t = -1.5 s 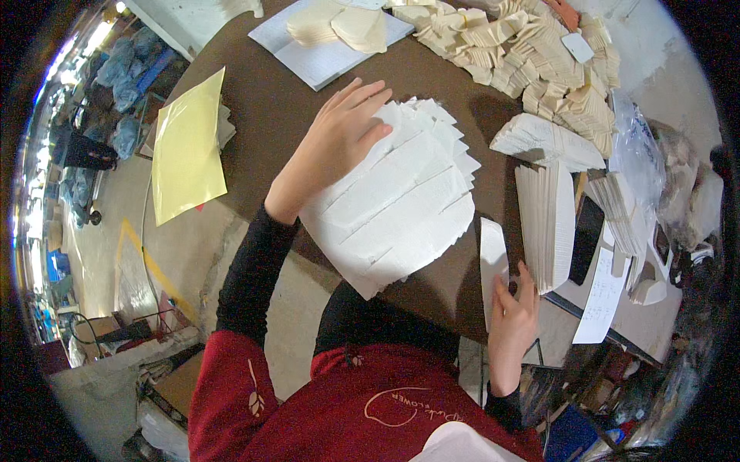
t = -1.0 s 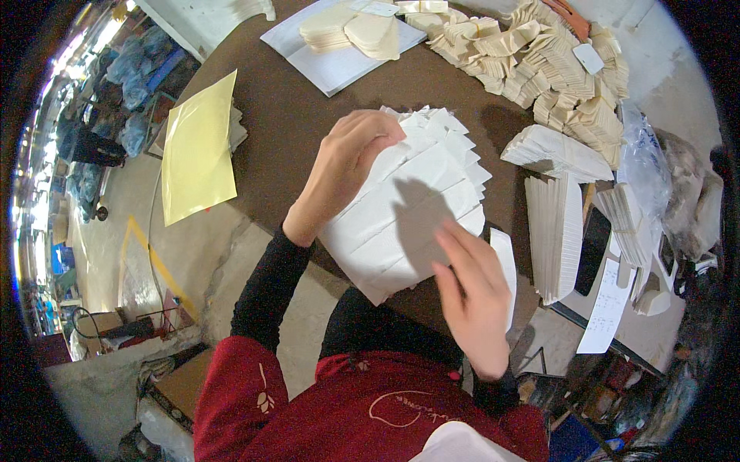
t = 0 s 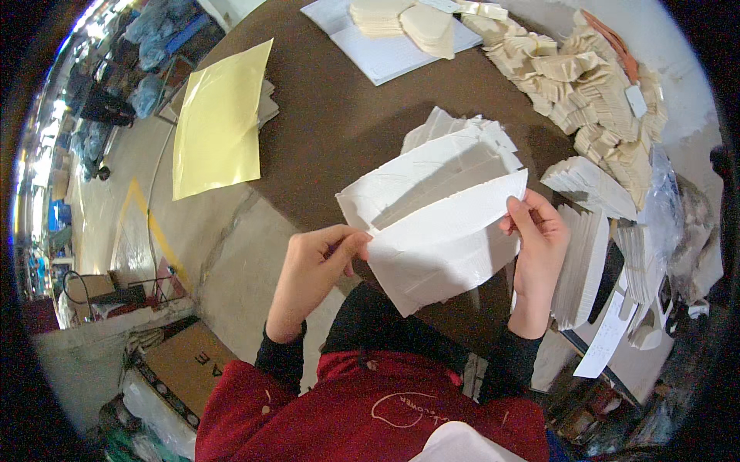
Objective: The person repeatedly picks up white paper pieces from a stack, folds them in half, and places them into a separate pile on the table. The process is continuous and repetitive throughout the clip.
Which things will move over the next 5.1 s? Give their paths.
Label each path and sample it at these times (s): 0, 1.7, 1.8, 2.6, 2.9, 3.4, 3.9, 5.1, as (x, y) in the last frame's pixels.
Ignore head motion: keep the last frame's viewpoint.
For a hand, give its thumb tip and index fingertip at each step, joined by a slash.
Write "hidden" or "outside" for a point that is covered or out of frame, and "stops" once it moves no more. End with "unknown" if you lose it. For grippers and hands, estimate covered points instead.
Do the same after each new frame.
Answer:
white tapered paper strips (first bunch): (449, 214) (436, 214) (433, 216) (484, 296) (473, 279) (461, 245) (454, 246) (450, 242)
left hand: (362, 237)/(365, 243) (383, 248)/(373, 224) (386, 248)/(376, 219) (414, 281)/(428, 241) (396, 284)/(400, 277) (395, 266)/(393, 256) (393, 266)/(389, 255) (397, 276)/(393, 262)
right hand: (510, 199)/(510, 186) (485, 196)/(499, 180) (485, 197)/(497, 184) (549, 344)/(558, 349) (544, 266)/(555, 247) (515, 228)/(526, 210) (508, 223)/(521, 207) (425, 270)/(422, 242)

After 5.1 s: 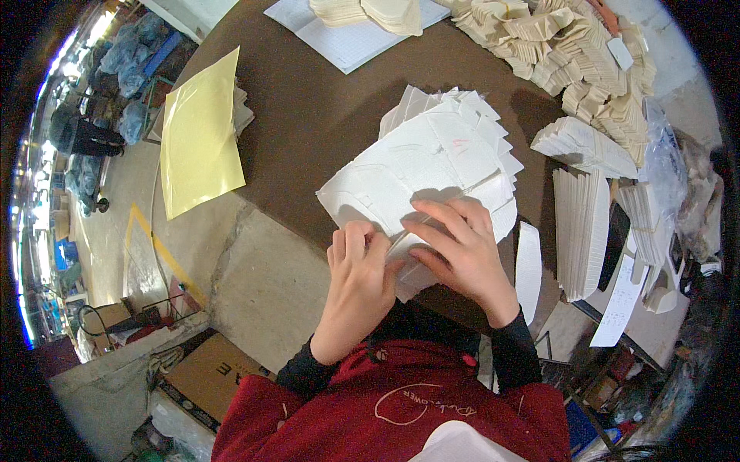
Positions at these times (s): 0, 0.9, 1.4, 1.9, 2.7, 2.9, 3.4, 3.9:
white tapered paper strips (first bunch): (445, 222) (506, 304) (459, 257) (461, 256) (461, 252) (461, 250) (459, 259) (469, 362)
left hand: (392, 264)/(385, 250) (396, 253)/(400, 242) (392, 285)/(390, 271) (406, 287)/(398, 283) (395, 280)/(392, 279) (394, 280)/(392, 278) (392, 280)/(387, 276) (405, 292)/(410, 268)
right hand: (420, 254)/(412, 226) (523, 279)/(531, 276) (439, 271)/(444, 267) (437, 272)/(435, 266) (514, 224)/(519, 201) (511, 220)/(516, 198) (484, 249)/(506, 243) (476, 430)/(476, 423)

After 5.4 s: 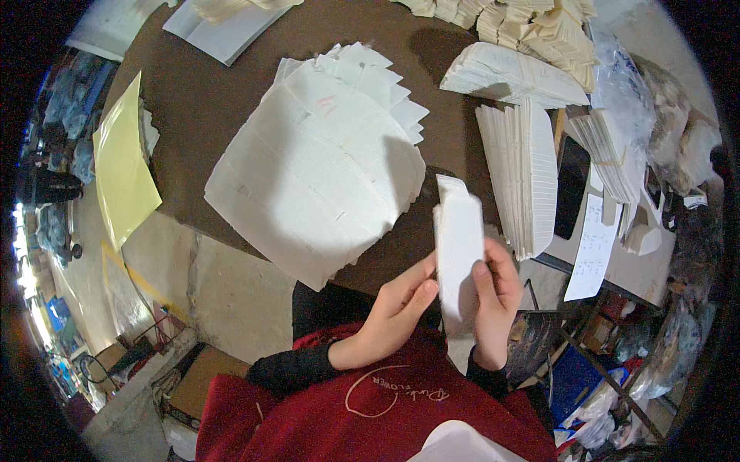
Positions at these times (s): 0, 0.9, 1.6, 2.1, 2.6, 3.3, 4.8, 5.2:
white tapered paper strips (first bunch): (459, 260) (422, 313) (399, 247) (416, 283) (385, 261) (470, 244) (463, 239) (463, 239)
left hand: (434, 282)/(439, 247) (406, 273)/(436, 298) (358, 230)/(390, 216) (396, 272)/(411, 243) (351, 247)/(372, 224) (434, 278)/(433, 230) (257, 213)/(217, 185) (249, 242)/(237, 248)
right hand: (473, 264)/(472, 237) (417, 339)/(414, 354) (466, 285)/(489, 251) (423, 261)/(429, 240) (402, 272)/(432, 224) (490, 265)/(499, 243) (314, 236)/(291, 214) (296, 219)/(282, 190)

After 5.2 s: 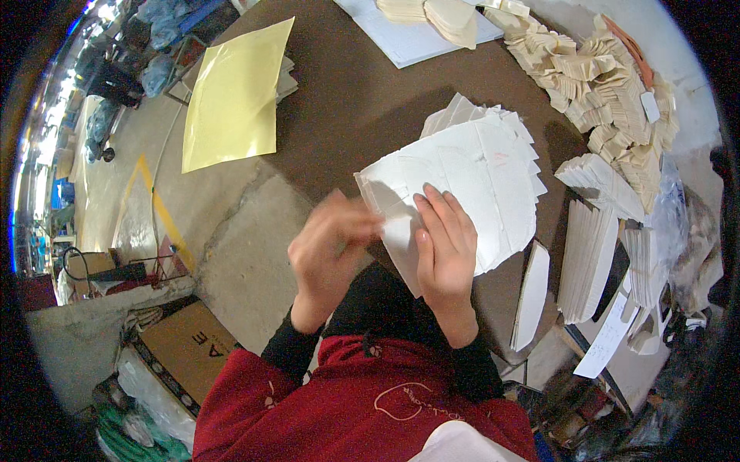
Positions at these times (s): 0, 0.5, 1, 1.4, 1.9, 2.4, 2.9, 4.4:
white tapered paper strips (second bunch): (399, 239) (382, 304) (430, 224) (432, 220) (432, 220) (433, 217) (432, 219) (444, 258)
left hand: (373, 232)/(365, 233) (311, 272)/(291, 267) (387, 169)/(384, 161) (393, 163)/(390, 156) (397, 163)/(391, 156) (402, 170)/(398, 158) (403, 183)/(396, 157) (387, 227)/(376, 221)
right hand: (422, 230)/(420, 201) (442, 350)/(416, 308) (457, 267)/(464, 249) (458, 259)/(463, 244) (458, 258)/(463, 245) (461, 258)/(466, 246) (462, 273)/(465, 253) (473, 291)/(473, 263)

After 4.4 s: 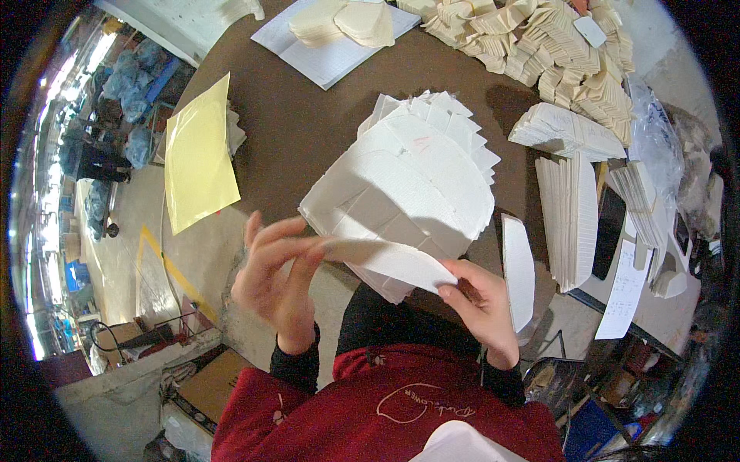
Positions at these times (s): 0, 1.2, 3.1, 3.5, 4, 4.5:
white tapered paper strips (second bunch): (391, 259) (418, 203) (431, 343) (445, 196) (448, 181) (447, 179)
left hand: (324, 243)/(313, 240) (374, 179)/(365, 156) (378, 390)/(377, 396) (388, 158)/(384, 140) (397, 137)/(394, 121) (400, 132)/(395, 119)
right hand: (444, 283)/(436, 254) (452, 252)/(458, 226) (444, 292)/(448, 283) (464, 248)/(467, 224) (467, 226)/(472, 201) (468, 222)/(470, 198)

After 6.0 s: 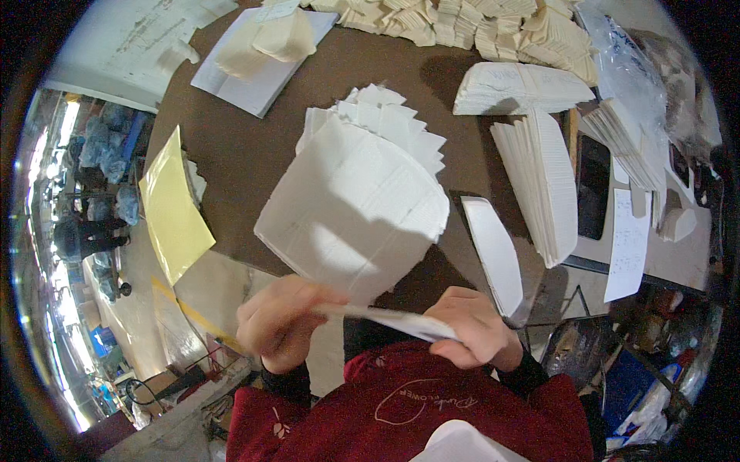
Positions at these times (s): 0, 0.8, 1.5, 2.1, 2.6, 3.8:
white tapered paper strips (second bunch): (387, 320) (495, 257) (495, 254) (490, 258) stops
white tapered paper strip: hidden (296, 176) (296, 176) (296, 176) (339, 240) (358, 205)
left hand: (334, 313)/(336, 299) (465, 266)/(481, 239) (486, 267)/(491, 238) (308, 171)/(294, 150) (331, 252)/(331, 245) (323, 235)/(316, 210)
right hand: (428, 337)/(423, 318) (524, 280)/(521, 260) (519, 299)/(517, 270) (353, 244)/(340, 209) (351, 240)/(341, 205) (387, 178)/(389, 164)

